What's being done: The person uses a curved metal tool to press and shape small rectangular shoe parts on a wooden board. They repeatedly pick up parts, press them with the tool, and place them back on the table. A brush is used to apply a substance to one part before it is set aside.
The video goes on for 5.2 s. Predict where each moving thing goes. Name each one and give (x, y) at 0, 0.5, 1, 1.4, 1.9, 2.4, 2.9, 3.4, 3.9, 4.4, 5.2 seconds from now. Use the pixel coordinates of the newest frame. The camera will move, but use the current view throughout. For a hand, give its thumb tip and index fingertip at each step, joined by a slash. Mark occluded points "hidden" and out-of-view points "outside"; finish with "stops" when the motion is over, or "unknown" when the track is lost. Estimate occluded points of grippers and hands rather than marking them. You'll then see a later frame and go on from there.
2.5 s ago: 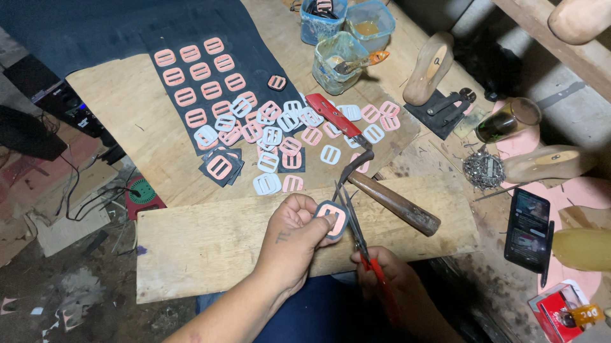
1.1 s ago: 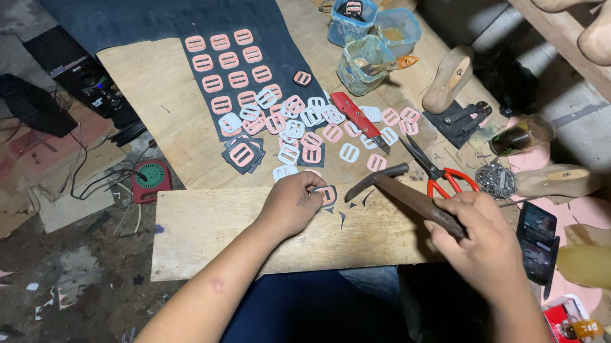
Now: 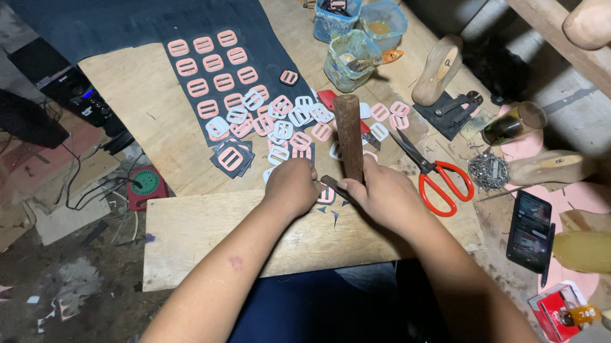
cobbler's hammer with wooden handle: (350, 152) (352, 158) (364, 161) (371, 158) (381, 158) (383, 159) (380, 173) (373, 157) (369, 152) (368, 154) (357, 150)
left hand: (322, 188)/(312, 184) (314, 181)/(312, 185) (318, 193)/(312, 184) (316, 195)/(312, 182) (324, 212)/(312, 188) (316, 183)/(317, 177) stops
right hand: (343, 183)/(362, 168) (342, 189)/(358, 169) (345, 192)/(362, 177) (348, 188)/(363, 175) (356, 190)/(366, 175) (356, 189)/(367, 174) (358, 209)/(369, 203) (353, 189)/(367, 183) (349, 185)/(360, 178) (351, 189)/(360, 181) (346, 184)/(357, 171)

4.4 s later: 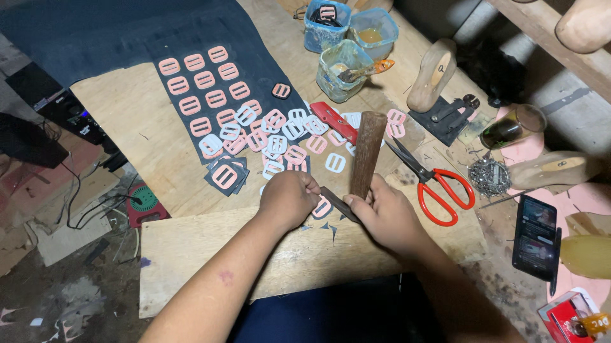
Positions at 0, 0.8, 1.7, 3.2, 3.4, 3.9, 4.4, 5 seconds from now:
cobbler's hammer with wooden handle: (365, 164) (353, 161) (342, 159) (370, 154) (364, 155) (370, 158) (367, 168) (361, 160)
right hand: (349, 201)/(358, 192) (343, 196)/(354, 182) (337, 194)/(350, 178) (356, 191)/(367, 179) (355, 191)/(367, 178) (356, 195)/(372, 192) (353, 204)/(367, 200) (351, 199)/(361, 190)

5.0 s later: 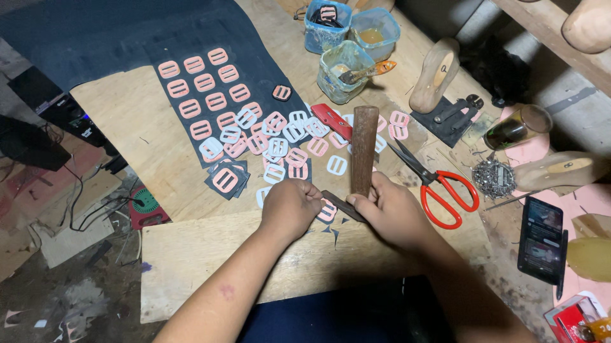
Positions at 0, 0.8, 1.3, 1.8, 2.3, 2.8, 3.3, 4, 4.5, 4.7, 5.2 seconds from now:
cobbler's hammer with wooden handle: (363, 162) (362, 159) (358, 157) (349, 157) (339, 156) (362, 166) (402, 176) (404, 177) (403, 179) (397, 175) (355, 161)
left hand: (321, 203)/(318, 202) (320, 202)/(318, 201) (322, 203)/(318, 201) (322, 206)/(317, 203) (321, 206)/(317, 207) (320, 207)/(316, 204) (323, 215)/(318, 199) (326, 207)/(323, 202) (322, 206)/(320, 200) stops
right hand: (353, 202)/(363, 193) (350, 197)/(353, 188) (350, 197)/(357, 191) (348, 198)/(358, 188) (349, 197)/(364, 185) (354, 201)/(367, 198) (375, 203)/(373, 196) (374, 204)/(374, 197) (367, 211)/(371, 193) (366, 210)/(369, 188) (351, 203)/(355, 188)

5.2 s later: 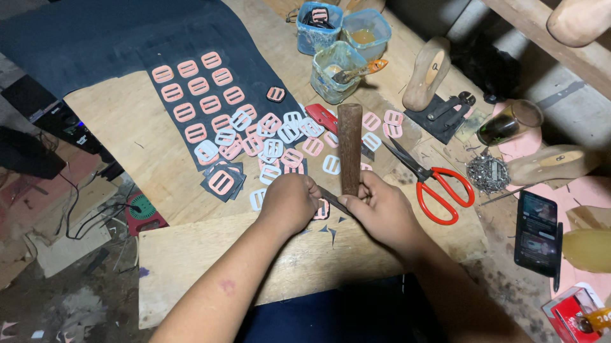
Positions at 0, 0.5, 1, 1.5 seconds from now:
cobbler's hammer with wooden handle: (350, 160) (362, 167) (362, 171) (365, 176)
right hand: (347, 202)/(351, 187) (352, 208)/(356, 199) (352, 211)/(360, 202) (350, 215)/(364, 211)

